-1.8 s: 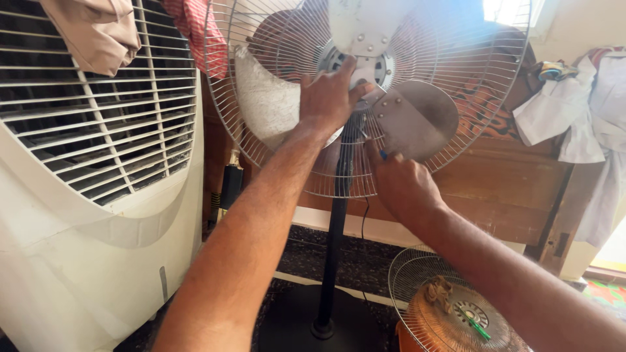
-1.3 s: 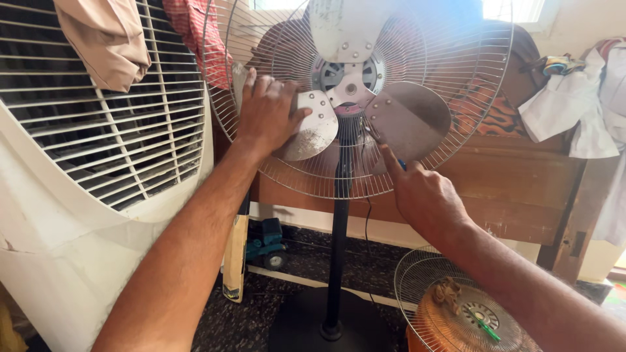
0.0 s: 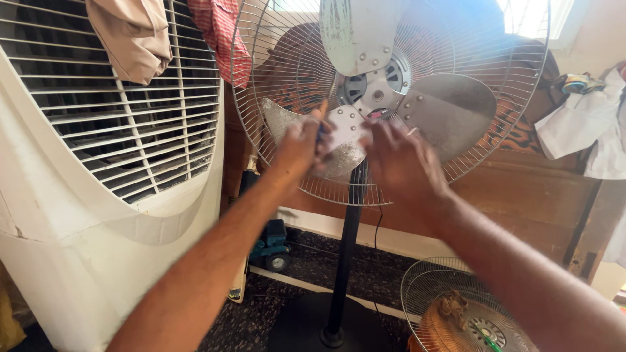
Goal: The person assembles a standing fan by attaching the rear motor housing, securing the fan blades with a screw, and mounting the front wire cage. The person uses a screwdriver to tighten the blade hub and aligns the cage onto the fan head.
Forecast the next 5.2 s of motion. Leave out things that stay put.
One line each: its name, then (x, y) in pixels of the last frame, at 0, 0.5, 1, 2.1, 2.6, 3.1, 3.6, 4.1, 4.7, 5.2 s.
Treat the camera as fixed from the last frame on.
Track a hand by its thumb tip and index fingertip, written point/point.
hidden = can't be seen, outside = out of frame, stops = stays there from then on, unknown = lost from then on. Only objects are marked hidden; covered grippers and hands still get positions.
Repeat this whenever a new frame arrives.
blue-handled screwdriver: (322, 117) (304, 110) (305, 93) (313, 92) (319, 91) (318, 94) (320, 92) (320, 93) (325, 92) (326, 91)
left hand: (314, 121)/(329, 136) (302, 120)/(298, 106) (317, 94)/(310, 91) (323, 90)/(308, 95) (325, 96)/(312, 99) (319, 102)/(310, 100) (324, 98)/(312, 101) (326, 96)/(313, 102) (319, 105)/(314, 107) (319, 112)/(312, 108)
right hand: (358, 142)/(363, 119) (386, 108)/(360, 82) (387, 107)/(354, 84) (381, 107)/(354, 82) (383, 110)/(353, 83) (386, 106)/(353, 84) stops

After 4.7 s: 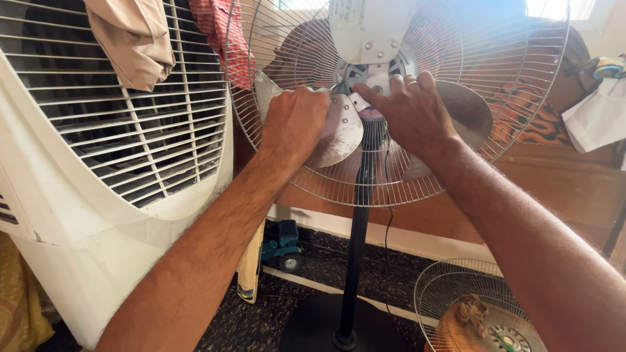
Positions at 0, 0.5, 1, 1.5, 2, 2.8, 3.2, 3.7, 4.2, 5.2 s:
blue-handled screwdriver: (328, 91) (329, 90) (324, 91) (320, 94) (334, 136) (399, 164) (407, 146) (452, 171) (491, 260) (457, 285)
three-blade metal fan rotor: (377, 89) (378, 87) (377, 90) (380, 90) (384, 91) (388, 96) stops
left hand: (322, 105)/(317, 108) (322, 113)/(315, 108) (324, 100)/(310, 100) (323, 95)/(308, 96) (334, 148)/(328, 148) (402, 181)/(396, 166) (416, 159)/(406, 141) (444, 191)/(442, 171) (485, 275)/(478, 256) (463, 295)/(462, 292)
right hand: (391, 102)/(357, 82) (390, 102)/(357, 79) (391, 103)/(359, 80) (393, 102)/(360, 81) (399, 111)/(365, 85) (424, 182)/(413, 156) (412, 181)/(416, 139) (452, 194)/(457, 177) (483, 275)/(491, 263) (506, 339)/(510, 331)

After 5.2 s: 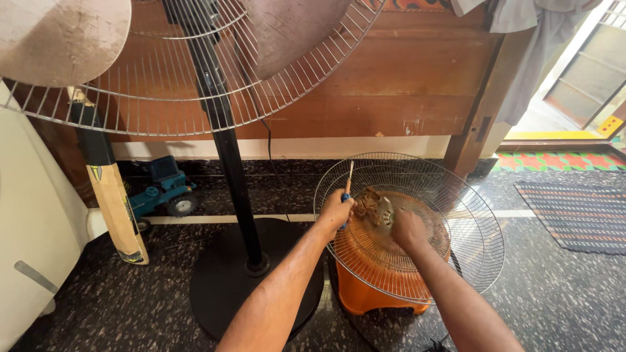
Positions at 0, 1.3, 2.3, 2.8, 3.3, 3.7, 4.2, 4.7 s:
round wire front fan cage with GM badge: (401, 221) (401, 221) (401, 228) (397, 215) (446, 156) (543, 114) outside outside
crumpled brown rag: (367, 206) (343, 237) (349, 264) (329, 280) (332, 339) hidden hidden hidden
left hand: (353, 199)/(353, 196) (322, 325)/(318, 310) (332, 231)/(332, 239) (328, 219)/(335, 222) (344, 185)/(352, 176) (383, 156)/(398, 139) (438, 123)/(461, 99) (392, 97)/(423, 60)
right hand: (394, 225)/(397, 217) (345, 235)/(346, 238) (366, 249)/(362, 234) (347, 297)/(339, 302) (416, 233)/(411, 217) outside outside outside

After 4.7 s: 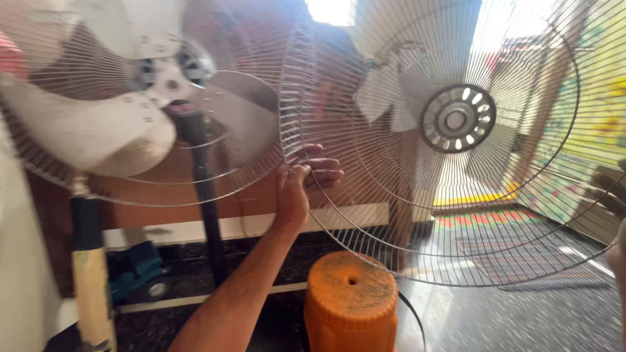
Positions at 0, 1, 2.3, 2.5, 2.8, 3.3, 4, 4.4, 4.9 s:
round wire front fan cage with GM badge: (457, 119) (181, 62) (175, 83) (176, 101) (192, 125) (87, 110) outside outside outside
left hand: (304, 167)/(318, 147) (13, 185)/(23, 148) (104, 197)/(79, 180) (106, 205)/(60, 179) (160, 174)/(101, 122) outside/(311, 27) outside outside unknown
right hand: (609, 181)/(608, 179) (347, 81)/(355, 65) (421, 5)/outside (420, 29)/outside (413, 105)/(427, 48) (294, 172)/(363, 77) outside unknown

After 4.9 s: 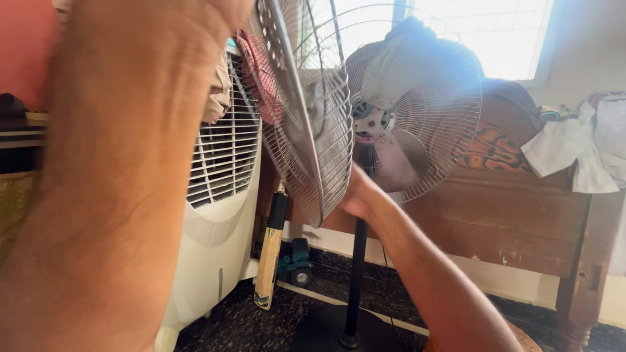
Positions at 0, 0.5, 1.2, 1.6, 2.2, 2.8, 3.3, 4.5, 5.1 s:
round wire front fan cage with GM badge: (308, 103) (276, 52) (353, 53) (385, 100) (381, 124) (375, 125) (379, 128) (377, 131) (382, 129)
right hand: (339, 144)/(314, 157) (339, 112)/(318, 113) (421, 136)/(453, 118) (464, 150)/(498, 126) (460, 92)/(512, 54) (452, 68)/(479, 42) (451, 68)/(473, 44) (454, 75)/(471, 67) (457, 68)/(472, 68)

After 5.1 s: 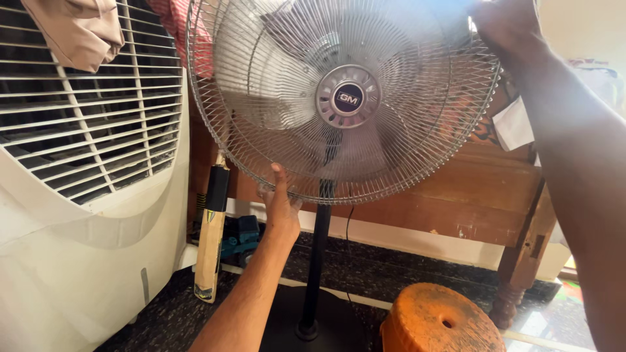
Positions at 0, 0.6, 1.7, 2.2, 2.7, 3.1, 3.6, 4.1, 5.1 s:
left hand: (279, 171)/(260, 181) (291, 175)/(254, 187) (299, 173)/(261, 178) (294, 177)/(270, 174) (271, 173)/(251, 172) (264, 169)/(272, 177) (267, 169)/(256, 187) (272, 169)/(249, 177) (266, 164)/(230, 164)
right hand: (457, 9)/(475, 10) (473, 15)/(485, 21) (472, 83)/(506, 52) (449, 80)/(496, 50) (451, 80)/(499, 58) (472, 92)/(503, 64) (476, 78)/(502, 59) (477, 74)/(501, 62) (479, 66)/(498, 57)

